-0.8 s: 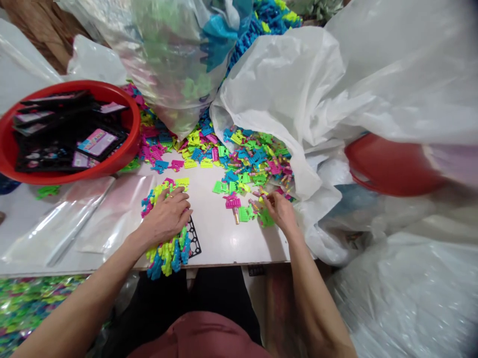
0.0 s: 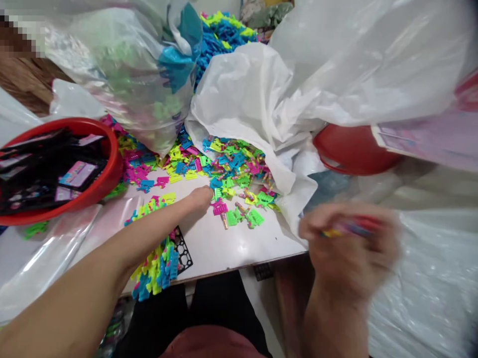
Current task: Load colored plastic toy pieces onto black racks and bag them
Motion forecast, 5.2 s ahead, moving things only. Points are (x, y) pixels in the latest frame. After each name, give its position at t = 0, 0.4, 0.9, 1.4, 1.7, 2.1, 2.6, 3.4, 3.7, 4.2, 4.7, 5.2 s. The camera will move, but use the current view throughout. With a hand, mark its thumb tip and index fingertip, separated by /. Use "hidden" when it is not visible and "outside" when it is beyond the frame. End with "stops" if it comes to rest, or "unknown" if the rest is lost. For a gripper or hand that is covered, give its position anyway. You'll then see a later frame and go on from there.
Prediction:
green plastic toy piece: (217, 194) (209, 193) (208, 214) (200, 216) (193, 220) (195, 224) (194, 221) (201, 243) hidden hidden hidden hidden
pink plastic toy piece: (220, 209) (220, 209) (220, 209) (220, 209) (220, 209) (220, 209) (220, 209) (220, 209) (220, 209) (218, 212) (195, 246) (183, 250)
left hand: (205, 208)/(210, 201) (206, 195)/(210, 189) (216, 214)/(210, 206) (206, 220)/(202, 211) (202, 218)/(195, 212) (204, 223)/(198, 215) (204, 226)/(197, 218) (170, 224)/(175, 205) (187, 234)/(188, 231) (162, 217)/(172, 209) (179, 241)/(186, 232) (186, 248)/(187, 231)
right hand: (327, 228)/(326, 216) (226, 215)/(224, 211) (225, 220)/(221, 219) (209, 226)/(210, 230) (211, 222)/(209, 225) (213, 227)/(210, 231) (209, 228)/(208, 233) (186, 250)/(186, 249) (185, 247)/(179, 242) (227, 221)/(225, 218) (189, 249)/(191, 247) (184, 259)/(182, 250)

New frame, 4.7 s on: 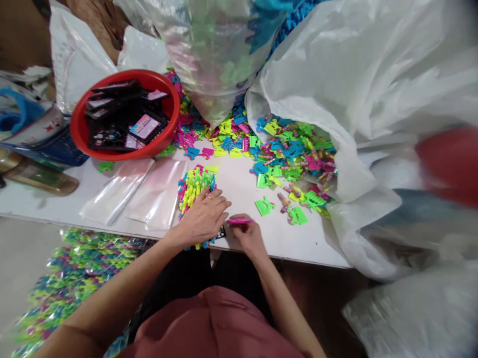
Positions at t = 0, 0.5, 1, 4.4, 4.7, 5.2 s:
pink plastic toy piece: (240, 222) (222, 221) hidden hidden hidden hidden
clear plastic packaging bag: (157, 194) (157, 194) (157, 194) (93, 203) (58, 219) outside
left hand: (228, 212)/(232, 205) (235, 221)/(234, 205) (235, 233)/(238, 225) (120, 166)/(125, 159) (124, 154)/(129, 164) unknown
right hand: (233, 222)/(233, 221) (221, 228)/(219, 220) (265, 184)/(258, 182) (139, 139)/(158, 148) (108, 180)/(128, 179) (141, 152)/(148, 148)

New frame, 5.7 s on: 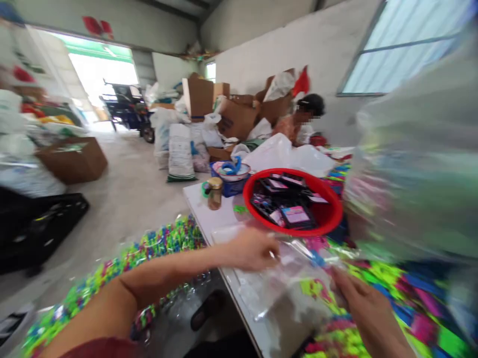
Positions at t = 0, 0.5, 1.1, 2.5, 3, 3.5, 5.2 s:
black rack loaded with colored toy pieces: (345, 340) (345, 340) (345, 340) outside outside outside outside
clear plastic packaging bag: (293, 280) (267, 292) (390, 292) outside outside outside outside
left hand: (275, 248)/(266, 244) (263, 269)/(252, 270) (368, 310)/(358, 301) (323, 334)/(310, 331) outside outside outside
right hand: (322, 265)/(329, 292) (280, 281)/(297, 298) (410, 282)/(421, 283) outside outside unknown

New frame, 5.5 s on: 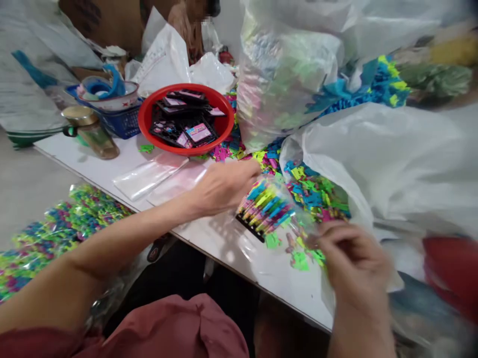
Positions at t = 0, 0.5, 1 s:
black rack loaded with colored toy pieces: (264, 211) (164, 241) outside
clear plastic packaging bag: (275, 211) (167, 244) outside

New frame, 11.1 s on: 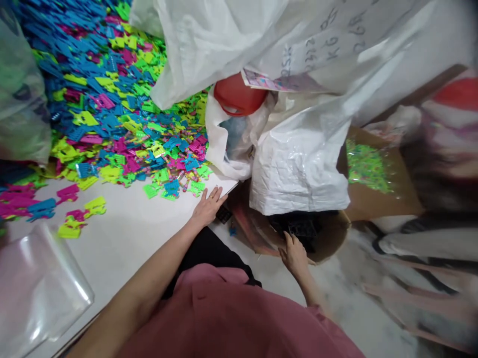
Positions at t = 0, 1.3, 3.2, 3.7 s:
left hand: (210, 206)/(225, 195) (215, 204)/(225, 194) (220, 212)/(229, 198) (145, 238)/(143, 228)
right hand: (282, 246)/(282, 231) (282, 243)/(285, 231) (232, 219)/(231, 208) (198, 210)/(197, 203)

